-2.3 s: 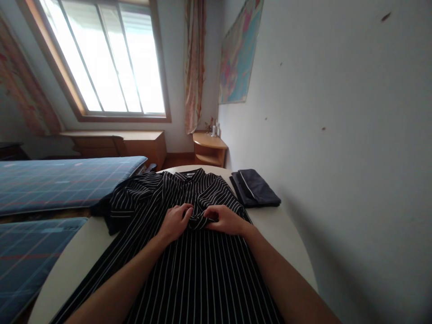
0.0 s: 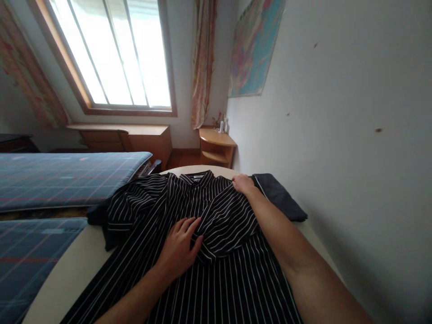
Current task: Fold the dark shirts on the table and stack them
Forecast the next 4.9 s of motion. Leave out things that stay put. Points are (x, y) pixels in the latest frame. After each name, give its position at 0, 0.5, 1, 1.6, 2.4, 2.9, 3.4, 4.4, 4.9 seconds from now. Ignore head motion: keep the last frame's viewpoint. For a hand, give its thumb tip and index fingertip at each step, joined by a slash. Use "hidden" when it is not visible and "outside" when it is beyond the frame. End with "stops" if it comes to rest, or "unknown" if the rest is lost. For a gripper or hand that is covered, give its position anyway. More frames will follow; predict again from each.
black shirt with white stripes: (198, 254) (198, 253) (199, 258) (201, 260) (201, 262) (200, 260) (199, 261) (189, 262) (193, 256)
left hand: (200, 235)/(203, 219) (197, 230)/(202, 220) (203, 233)/(205, 219) (209, 251)/(210, 225) (203, 237)/(204, 220) (208, 251)/(211, 230) (208, 253)/(214, 235) (197, 229)/(203, 213) (209, 196)/(212, 190)
right hand: (235, 181)/(234, 181) (242, 183)/(239, 182) (261, 224)/(263, 222) (258, 224)/(252, 217) (240, 236)/(239, 220) (259, 223)/(262, 227) (256, 212)/(255, 215) (210, 236)/(209, 227) (216, 248)/(206, 236)

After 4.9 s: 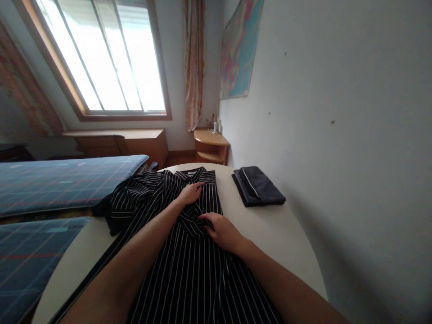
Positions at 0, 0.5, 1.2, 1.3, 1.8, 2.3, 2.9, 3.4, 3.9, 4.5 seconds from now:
left hand: (201, 188)/(204, 183) (201, 180)/(196, 178) (199, 180)/(203, 174) (198, 181)/(201, 175) (195, 184)/(199, 178) (191, 203)/(195, 197) (208, 204)/(209, 194) (211, 207)/(219, 197) (214, 211)/(220, 210) outside/(261, 303)
right hand: (207, 228)/(198, 219) (211, 234)/(198, 225) (210, 233)/(200, 220) (207, 236)/(198, 220) (195, 239)/(187, 231) (186, 265)/(190, 226) (213, 238)/(211, 209) (244, 247)/(237, 226) (242, 245)/(239, 240) (230, 212)/(227, 210)

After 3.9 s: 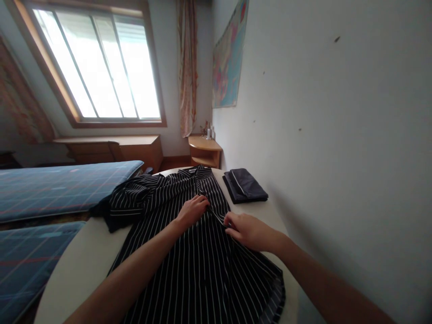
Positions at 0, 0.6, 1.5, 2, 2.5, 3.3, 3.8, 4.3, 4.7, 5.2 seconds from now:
left hand: (205, 207)/(211, 207) (227, 295)/(242, 276) (215, 280)/(232, 275) (218, 263)/(218, 261) (217, 270)/(217, 268) (218, 279)/(232, 261) (214, 252)/(220, 240) (214, 238)/(212, 220) (195, 216)/(194, 202) (126, 191)/(115, 187)
right hand: (228, 231)/(226, 228) (220, 208)/(218, 207) (211, 207)/(214, 208) (204, 198)/(201, 198) (197, 203)/(198, 196) (202, 196)/(202, 195) (204, 198)/(206, 193) (211, 197)/(210, 192) stops

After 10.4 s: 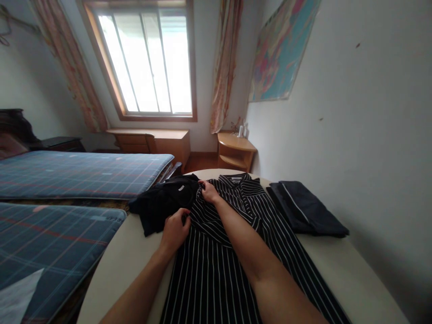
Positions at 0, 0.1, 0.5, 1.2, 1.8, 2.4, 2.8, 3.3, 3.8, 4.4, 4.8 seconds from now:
black shirt with white stripes: (226, 251) (226, 252) (227, 252) (227, 251) (227, 250) (227, 253) (228, 256) (229, 256) (232, 257) (237, 257) (237, 258)
left hand: (188, 217)/(191, 213) (189, 217)/(191, 213) (189, 217)/(194, 215) (191, 221)/(195, 217) (191, 220)/(192, 214) (187, 221)/(194, 215) (186, 221)/(191, 216) (186, 221)/(193, 220) (230, 237)/(235, 220) (266, 253)/(262, 231) (248, 237)/(248, 228)
right hand: (202, 189)/(198, 182) (203, 187)/(199, 182) (207, 182)/(200, 173) (209, 186)/(215, 178) (208, 180)/(212, 181) (205, 194)/(206, 194) (232, 207)/(240, 204) (245, 214)/(244, 213) (258, 219)/(249, 217) (260, 217)/(258, 211) (254, 224)/(247, 216)

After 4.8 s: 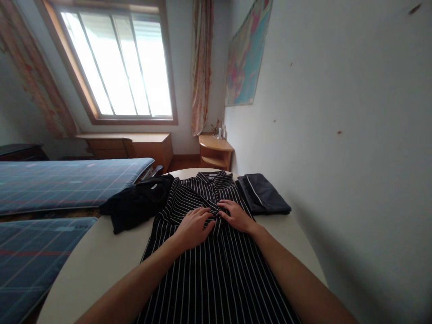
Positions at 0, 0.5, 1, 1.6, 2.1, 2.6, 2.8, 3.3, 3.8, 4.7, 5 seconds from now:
black shirt with white stripes: (204, 241) (199, 243) (196, 242) (204, 238) (214, 237) (214, 236) (214, 235) (211, 231) (211, 242) (216, 244) (217, 248)
left hand: (213, 221)/(214, 215) (164, 211)/(159, 208) (168, 212)/(169, 209) (186, 209)/(187, 210) (212, 219)/(210, 208) unknown
right hand: (220, 211)/(216, 205) (203, 196)/(204, 198) (168, 197)/(178, 184) (186, 189)/(181, 180) (209, 196)/(206, 185) (208, 190)/(205, 187) (211, 189)/(210, 186) (212, 204)/(217, 195) (213, 233)/(216, 215) (219, 244)/(213, 233) outside/(196, 293)

